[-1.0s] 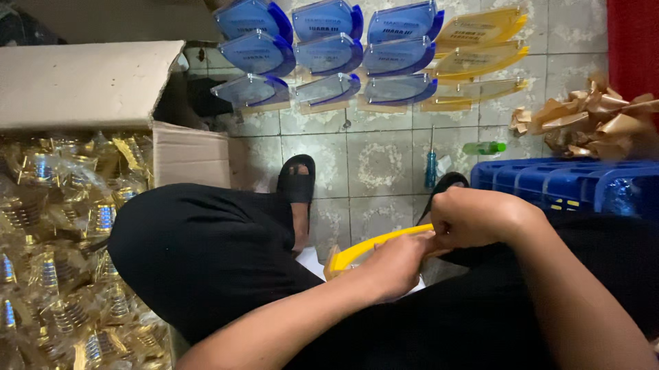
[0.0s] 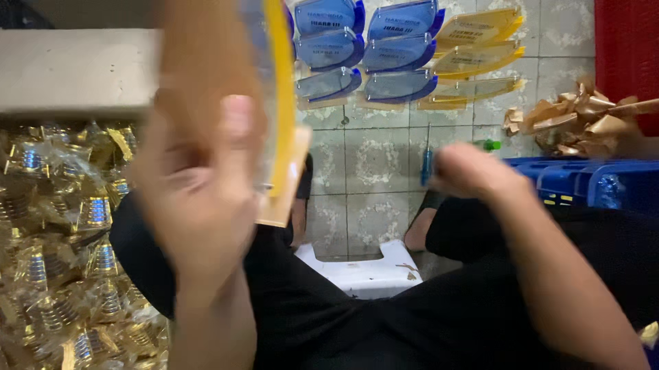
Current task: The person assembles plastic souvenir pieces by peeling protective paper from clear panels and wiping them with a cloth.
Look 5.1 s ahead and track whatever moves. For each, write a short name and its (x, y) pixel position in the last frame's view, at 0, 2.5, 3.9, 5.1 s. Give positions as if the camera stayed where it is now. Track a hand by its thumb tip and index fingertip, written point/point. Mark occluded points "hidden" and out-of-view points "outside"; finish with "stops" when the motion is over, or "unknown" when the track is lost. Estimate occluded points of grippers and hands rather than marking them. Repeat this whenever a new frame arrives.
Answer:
clear acrylic panel with yellow curved edge: (242, 82) (150, 55) (451, 102) (484, 116)
small paper-covered acrylic base: (286, 177) (246, 110) (429, 212) (351, 185)
brown protective paper sheet: (206, 72) (119, 80) (409, 48) (505, 44)
left hand: (237, 97)/(224, 87) (86, 58)/(68, 59) (376, 155)/(381, 134) (381, 157)/(375, 143)
right hand: (432, 187)/(444, 189) (376, 135)/(377, 131) (479, 220)/(462, 168) (433, 209)/(425, 144)

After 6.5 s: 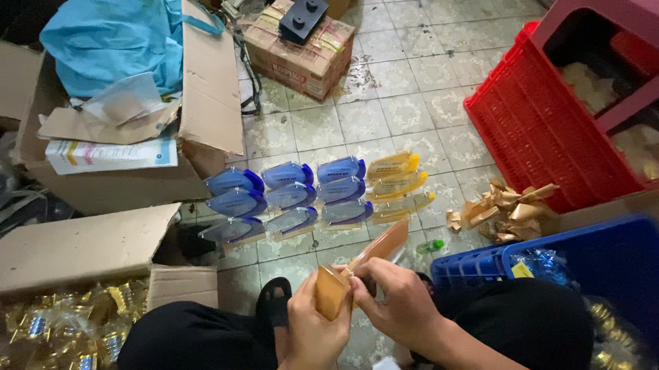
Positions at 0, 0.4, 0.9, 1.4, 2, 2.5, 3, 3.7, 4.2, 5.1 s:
clear acrylic panel with yellow curved edge: (373, 262) (365, 264) (368, 264) (370, 266) (369, 269) (368, 268) (368, 275) (366, 293) (375, 301) outside
small paper-covered acrylic base: (331, 292) (336, 287) (337, 284) (337, 283) (333, 282) (330, 281) (326, 278) (327, 278) (340, 294) hidden
brown protective paper sheet: (383, 245) (375, 248) (377, 247) (379, 247) (380, 245) (378, 245) (379, 246) (394, 253) (381, 289) hidden
left hand: (352, 285)/(344, 271) (346, 293)/(344, 275) (351, 286)/(346, 278) (351, 285)/(344, 287) (350, 283)/(343, 282) (349, 282)/(342, 279) (348, 283)/(340, 282) (349, 288)/(341, 282) (356, 305)/(346, 297) outside
right hand: (354, 282)/(357, 286) (354, 281)/(364, 288) (356, 277)/(370, 286) (356, 278)/(366, 286) (351, 278)/(357, 276) (348, 279)/(352, 275) (346, 278)/(345, 268) (353, 270)/(346, 260) (387, 262)/(379, 271) outside

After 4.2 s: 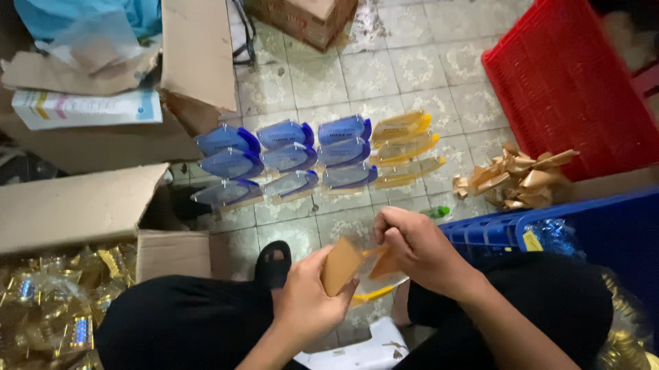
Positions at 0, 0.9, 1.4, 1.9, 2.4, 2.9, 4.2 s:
clear acrylic panel with yellow curved edge: (378, 275) (309, 364) (316, 346) (318, 342) (241, 259) (208, 263) (352, 218)
small paper-covered acrylic base: (341, 266) hidden hidden hidden hidden hidden (220, 304)
brown protective paper sheet: (385, 263) hidden hidden (342, 337) (260, 215) (194, 237) (338, 168)
left hand: (358, 278)/(346, 270) outside unknown
right hand: (394, 235)/(385, 244) outside outside (358, 257)/(355, 263) (362, 261)/(369, 262) (337, 234)/(343, 236) (408, 202)/(415, 186)

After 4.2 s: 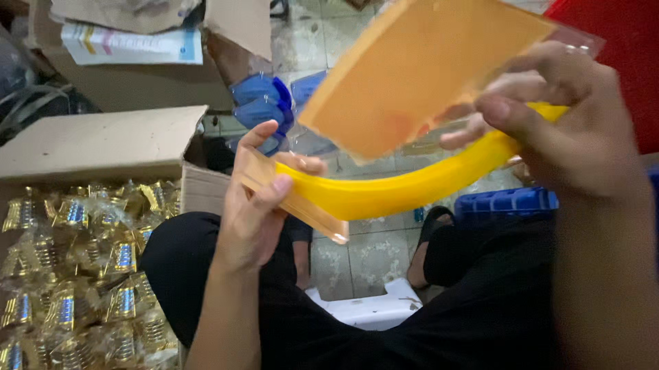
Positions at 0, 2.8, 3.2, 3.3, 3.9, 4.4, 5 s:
clear acrylic panel with yellow curved edge: (422, 123) hidden (534, 151) (538, 149) (550, 128) (510, 138) (477, 159)
small paper-covered acrylic base: (292, 197) (337, 200) (332, 207) (333, 207) (333, 206) (333, 205) hidden
brown protective paper sheet: (417, 72) hidden (532, 122) (543, 120) (563, 83) (521, 90) (474, 120)
left hand: (296, 182)/(285, 132) (311, 204)/(314, 204) (308, 218)/(311, 214) (313, 219)/(313, 210) (363, 196)/(346, 204) (420, 247)/(438, 251) (432, 182)/(455, 156)

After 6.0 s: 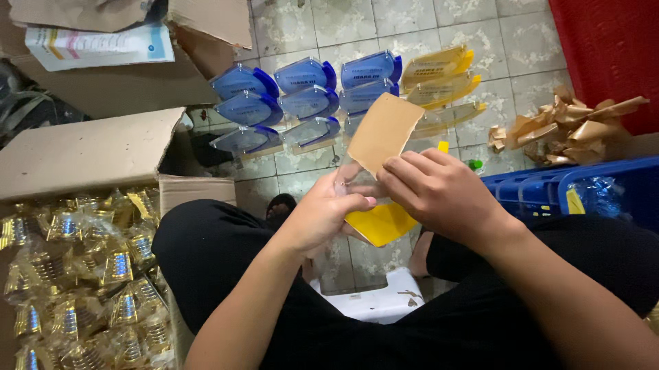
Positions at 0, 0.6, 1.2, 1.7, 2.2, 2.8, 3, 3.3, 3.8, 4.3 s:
clear acrylic panel with yellow curved edge: (391, 173) (390, 175) (387, 178) (388, 179) (392, 179) (392, 179) (393, 178) (393, 182) (394, 185) (394, 188)
left hand: (374, 202)/(384, 167) (371, 207)/(383, 169) (369, 209)/(382, 173) (369, 208)/(381, 172) (376, 209)/(384, 172) (376, 211)/(384, 171) (375, 212)/(384, 172) (374, 212)/(383, 175) stops

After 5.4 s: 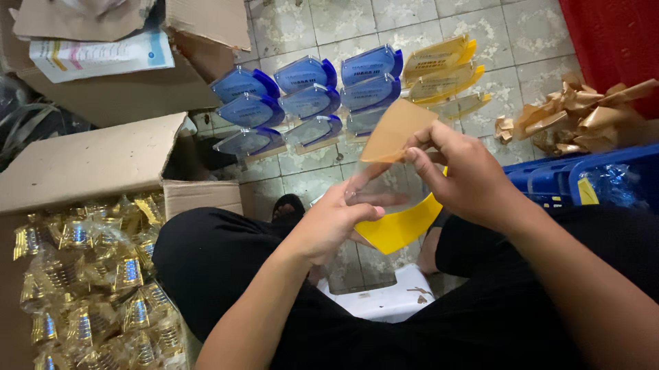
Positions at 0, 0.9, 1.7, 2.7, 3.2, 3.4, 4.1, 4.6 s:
clear acrylic panel with yellow curved edge: (399, 180) (397, 185) (403, 187) (407, 185) (409, 180) (408, 175) (410, 166) (417, 228)
brown protective paper sheet: (397, 132) (397, 134) (404, 132) (417, 123) (414, 119) (413, 115) (419, 111) (398, 169)
left hand: (378, 215)/(385, 165) (381, 215)/(383, 170) (381, 219)/(392, 170) (384, 225)/(395, 168) (384, 221)/(399, 172) (386, 219)/(400, 168) (384, 219)/(402, 162) (409, 217)/(421, 192)
right hand: (413, 152)/(410, 150) (392, 171)/(394, 171) (404, 160)/(412, 167) (444, 115)/(450, 118) (413, 142)/(429, 114) (403, 158)/(424, 100) (417, 151)/(426, 130) (412, 192)/(399, 166)

